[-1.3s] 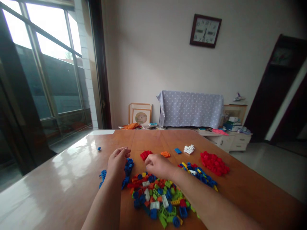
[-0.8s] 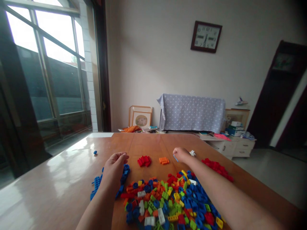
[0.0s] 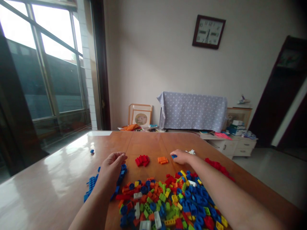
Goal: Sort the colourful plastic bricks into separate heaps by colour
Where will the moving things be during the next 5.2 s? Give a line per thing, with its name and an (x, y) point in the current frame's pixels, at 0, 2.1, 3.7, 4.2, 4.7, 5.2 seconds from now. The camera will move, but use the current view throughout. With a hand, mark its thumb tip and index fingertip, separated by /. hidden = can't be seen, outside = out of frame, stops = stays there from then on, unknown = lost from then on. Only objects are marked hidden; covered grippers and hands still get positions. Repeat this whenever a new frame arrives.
light blue long brick: (175, 157) (176, 156) (179, 162) stops
left hand: (127, 154)/(126, 155) (130, 155)/(128, 157) (139, 159)/(137, 161) (156, 175)/(155, 175) (170, 193)/(166, 188) (167, 190)/(164, 189)
right hand: (176, 160)/(172, 158) (177, 159)/(172, 156) (181, 166)/(177, 165) (174, 178)/(173, 180) (171, 182)/(164, 179) (172, 177)/(165, 169)

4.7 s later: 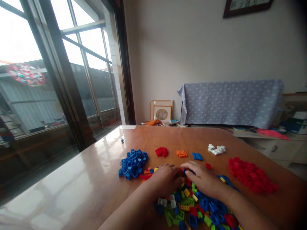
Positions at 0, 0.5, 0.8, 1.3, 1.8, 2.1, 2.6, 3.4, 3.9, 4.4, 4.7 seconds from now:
dark blue brick: hidden hidden hidden hidden hidden hidden (177, 168) (179, 168) (176, 165) (134, 152) (133, 151)
small dark blue brick: hidden hidden hidden hidden (204, 162) (203, 162) (203, 163) (184, 168) (179, 166) hidden hidden
left hand: (184, 181)/(182, 176) (182, 177)/(180, 176) (178, 175)/(178, 177) (185, 178)/(192, 175) (181, 177)/(185, 174) (181, 178)/(184, 173) (177, 174)/(182, 166) (184, 175)/(186, 168) (181, 170)/(181, 164) (135, 151)/(134, 152) (134, 150)/(132, 151)
right hand: (187, 172)/(179, 168) (187, 167)/(180, 159) (198, 157)/(191, 153) (208, 163)/(201, 159) (208, 162)/(204, 161) (205, 164)/(206, 166) (205, 164)/(205, 164) (186, 172)/(182, 168) (186, 169)/(182, 166) (190, 167)/(190, 169) (192, 165)/(191, 169)

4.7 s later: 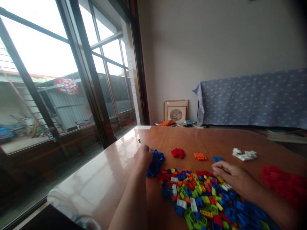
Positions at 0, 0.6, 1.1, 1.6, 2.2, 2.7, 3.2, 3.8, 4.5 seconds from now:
dark blue brick: hidden hidden hidden hidden (216, 176) (214, 176) (206, 173) (172, 150) (151, 147)
left hand: (151, 149)/(150, 150) (152, 151)/(152, 149) (173, 155)/(176, 154) (198, 176)/(203, 173) (203, 181)/(204, 180) (206, 183)/(206, 181) (208, 177)/(204, 172) (173, 155)/(174, 152) (151, 147)/(151, 146)
right hand: (214, 169)/(213, 173) (217, 167)/(215, 170) (219, 175)/(217, 176) (217, 185)/(218, 185) (219, 180)/(216, 178) (218, 180)/(214, 178) (208, 177)/(209, 176) (211, 172)/(207, 166) (219, 166)/(214, 162)

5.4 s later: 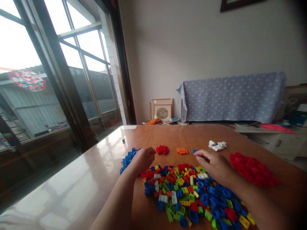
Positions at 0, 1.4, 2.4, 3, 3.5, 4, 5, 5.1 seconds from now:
left hand: (151, 157)/(155, 155) (164, 177)/(166, 174) unknown
right hand: (198, 158)/(194, 157) (194, 161)/(191, 163) (194, 161)/(192, 164) (195, 159)/(193, 162) (199, 159)/(196, 159) (206, 160)/(207, 163) (201, 165)/(200, 167) (199, 166)/(197, 168)

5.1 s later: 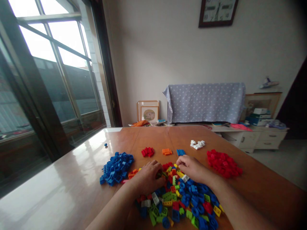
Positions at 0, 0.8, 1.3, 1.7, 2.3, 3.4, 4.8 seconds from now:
white brick: (185, 178) (180, 176) (179, 174) (183, 167) (196, 145) (200, 149) (200, 149)
right hand: (181, 166)/(179, 168) (186, 180)/(186, 175) (186, 182)/(185, 178) (183, 168)/(185, 167) (195, 144)/(197, 144) (196, 165)/(193, 164) (189, 163)/(188, 163)

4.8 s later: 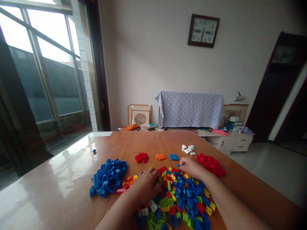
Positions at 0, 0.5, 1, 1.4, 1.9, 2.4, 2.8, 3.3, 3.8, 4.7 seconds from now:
light blue long brick: (179, 166) (179, 156) (177, 157) stops
light blue long brick: hidden hidden hidden hidden hidden (176, 171) (180, 154) stops
right hand: (182, 167)/(182, 167) (177, 153)/(178, 153) (175, 153)/(175, 151) (176, 161)/(175, 162) (177, 169)/(177, 169) (181, 175)/(181, 173) (181, 159)/(181, 160) (174, 154)/(174, 151) (174, 157)/(177, 159) (207, 156)/(205, 156)

